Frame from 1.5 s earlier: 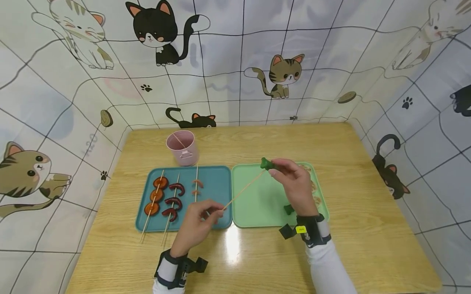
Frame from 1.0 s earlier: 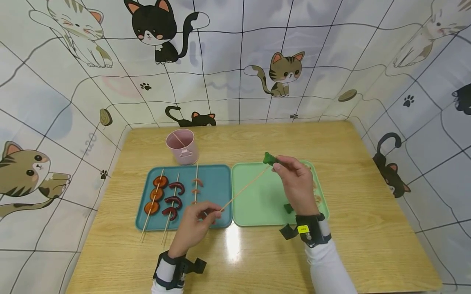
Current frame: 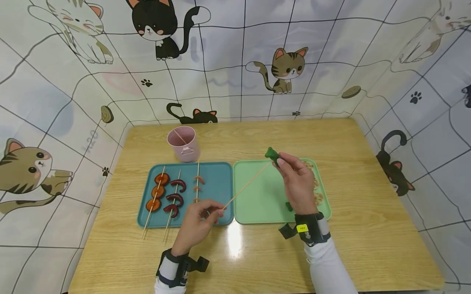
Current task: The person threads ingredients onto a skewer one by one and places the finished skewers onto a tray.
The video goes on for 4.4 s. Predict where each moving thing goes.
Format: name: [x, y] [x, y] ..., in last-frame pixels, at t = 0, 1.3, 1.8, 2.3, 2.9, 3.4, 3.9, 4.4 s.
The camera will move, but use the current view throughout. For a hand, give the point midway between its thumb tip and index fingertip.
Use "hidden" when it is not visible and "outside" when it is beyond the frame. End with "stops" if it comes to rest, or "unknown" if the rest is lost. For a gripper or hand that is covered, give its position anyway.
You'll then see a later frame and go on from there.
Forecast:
green pepper piece: [272, 154] [269, 163] [266, 165] [262, 167] [266, 161] stops
right hand: [282, 157] [276, 164] [272, 168] [268, 172] [272, 165] [270, 169] stops

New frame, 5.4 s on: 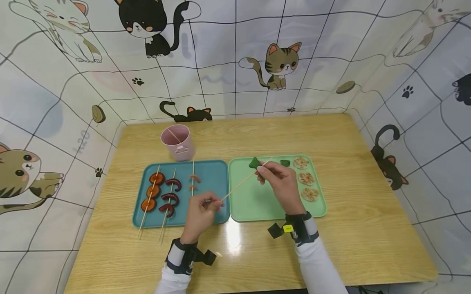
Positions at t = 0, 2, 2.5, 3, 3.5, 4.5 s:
wooden skewer: [245, 180] [252, 171] [255, 168] [248, 167] [241, 167] [239, 173]
green pepper piece: [255, 164] [233, 183] [237, 179] [236, 181] [227, 182] [224, 188]
left hand: [225, 203] [230, 198] [236, 194] [231, 194] [223, 194] [220, 201]
right hand: [261, 170] [239, 186] [242, 182] [256, 174] [287, 157] [287, 164]

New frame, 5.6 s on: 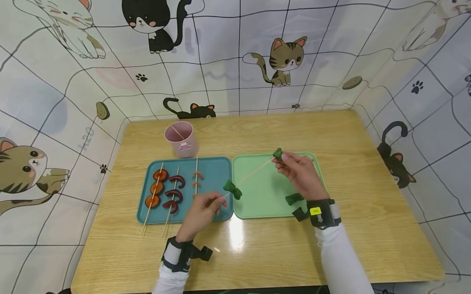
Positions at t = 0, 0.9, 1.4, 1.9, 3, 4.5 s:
short green pepper piece: [277, 154] [277, 154] [279, 155] [278, 157] [279, 161] [286, 159]

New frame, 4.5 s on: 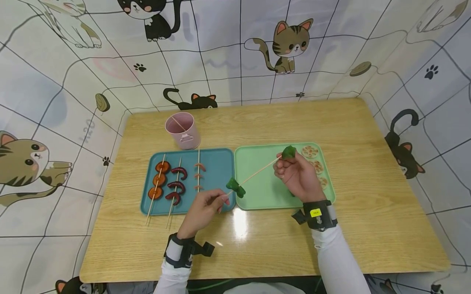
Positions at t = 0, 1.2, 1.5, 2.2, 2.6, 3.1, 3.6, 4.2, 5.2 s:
wooden skewer: [252, 176] [251, 175] [249, 174] [249, 173] [251, 170] [253, 172] [255, 169] [259, 166] [263, 166]
green pepper piece: [235, 187] [236, 186] [235, 185] [235, 184] [236, 182] [237, 184] [239, 182] [244, 181] [246, 178]
short green pepper piece: [288, 153] [272, 159] [270, 158] [270, 157] [270, 154] [271, 157] [261, 162] hidden [253, 173]
left hand: [231, 199] [232, 199] [230, 197] [230, 193] [231, 193] [231, 195] [234, 194] [240, 192] [242, 192]
right hand: [289, 154] [276, 161] [275, 162] [275, 161] [273, 156] [274, 160] [264, 165] unknown

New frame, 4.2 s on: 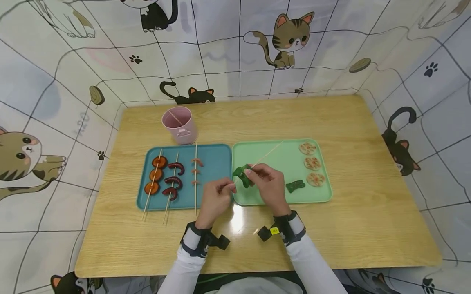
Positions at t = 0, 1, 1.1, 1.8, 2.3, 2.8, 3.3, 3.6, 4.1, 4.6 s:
wooden skewer: [258, 163] [261, 162] [262, 162] [263, 161] [267, 166] [263, 172] [257, 168] [258, 167] [259, 166] [236, 162]
green pepper piece: [242, 177] [244, 175] [244, 175] [246, 175] [245, 175] [244, 183] [240, 179] [243, 179] [243, 178] [223, 174]
short green pepper piece: hidden [251, 170] [251, 169] [254, 169] [254, 172] [280, 160] [275, 155] [264, 160] [257, 164] [236, 161]
left hand: [238, 188] [240, 188] [240, 188] [240, 189] [238, 187] [234, 191] [233, 191] [234, 190] [235, 187] [220, 185]

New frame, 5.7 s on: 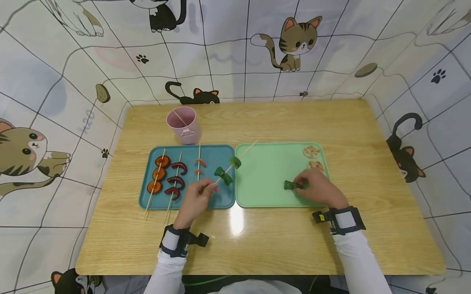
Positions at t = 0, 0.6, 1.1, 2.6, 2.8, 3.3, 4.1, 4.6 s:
wooden skewer: [236, 162] [240, 163] [255, 169] [252, 171] stops
green pepper piece: [223, 176] [226, 177] [236, 183] [234, 184] [232, 182] [231, 183] [234, 183] [236, 184]
short green pepper piece: [235, 163] [240, 164] [251, 171] stops
green pepper piece: [293, 185] [291, 155] [289, 152] [275, 151] [274, 150] [267, 152] [260, 158] [261, 159]
left hand: [220, 188] [222, 188] [229, 194] stops
right hand: [297, 188] [294, 158] [290, 151] [277, 153] [276, 154] [269, 159] [262, 167] [265, 168]

